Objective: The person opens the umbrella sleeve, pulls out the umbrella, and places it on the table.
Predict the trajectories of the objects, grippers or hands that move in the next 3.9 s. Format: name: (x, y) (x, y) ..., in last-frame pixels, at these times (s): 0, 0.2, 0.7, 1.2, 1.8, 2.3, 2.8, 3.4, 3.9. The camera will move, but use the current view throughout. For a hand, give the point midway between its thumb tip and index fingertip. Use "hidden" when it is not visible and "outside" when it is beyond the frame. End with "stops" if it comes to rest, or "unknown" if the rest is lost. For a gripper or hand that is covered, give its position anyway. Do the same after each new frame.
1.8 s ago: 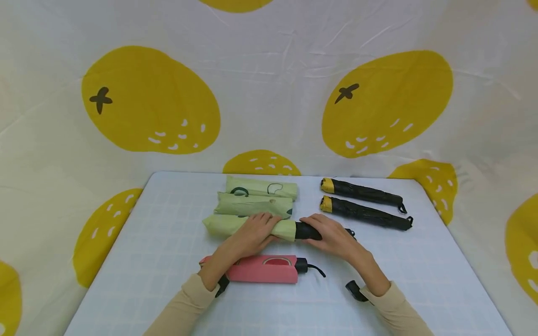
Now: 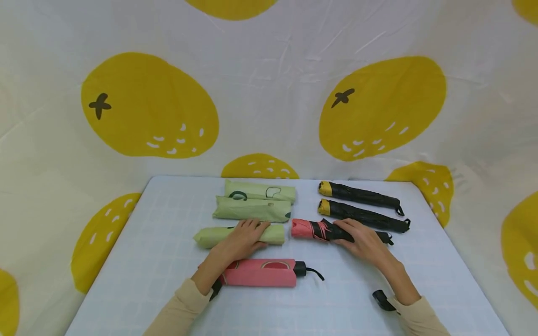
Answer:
green avocado-print umbrella sleeve: (240, 235) (239, 237) (240, 245) (240, 246) (240, 246) (240, 245) (240, 245) (240, 245) (241, 240)
black folded umbrella with pink tip: (340, 232) (346, 233) (358, 234) stops
left hand: (268, 236) (268, 238) (265, 239) (267, 241) (266, 246) (266, 254) (263, 258) (254, 247) (259, 245)
right hand: (336, 234) (343, 235) (354, 236) (354, 236) (346, 239) (329, 246) (307, 255) (291, 266) (287, 271)

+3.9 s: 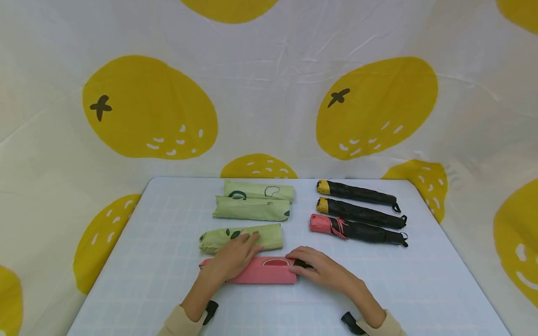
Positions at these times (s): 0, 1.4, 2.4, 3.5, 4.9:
pink watermelon-print umbrella sleeve: (250, 271) (249, 267) (254, 264) (255, 261) (244, 259)
black folded umbrella with yellow and red tip: (300, 265) (301, 262) (305, 256) (306, 255) (299, 255)
left hand: (259, 243) (276, 270) (262, 266) stops
right hand: (288, 267) (289, 269) (302, 261) stops

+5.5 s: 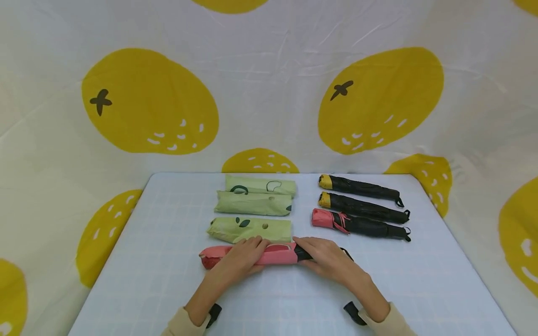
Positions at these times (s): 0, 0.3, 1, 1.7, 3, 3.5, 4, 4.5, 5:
black folded umbrella with yellow and red tip: (301, 252) (301, 251) (303, 253) (305, 254) (326, 252) (340, 250) (350, 251) stops
right hand: (297, 254) (303, 253) (298, 254) (305, 257) (319, 257) (333, 256) (344, 257) stops

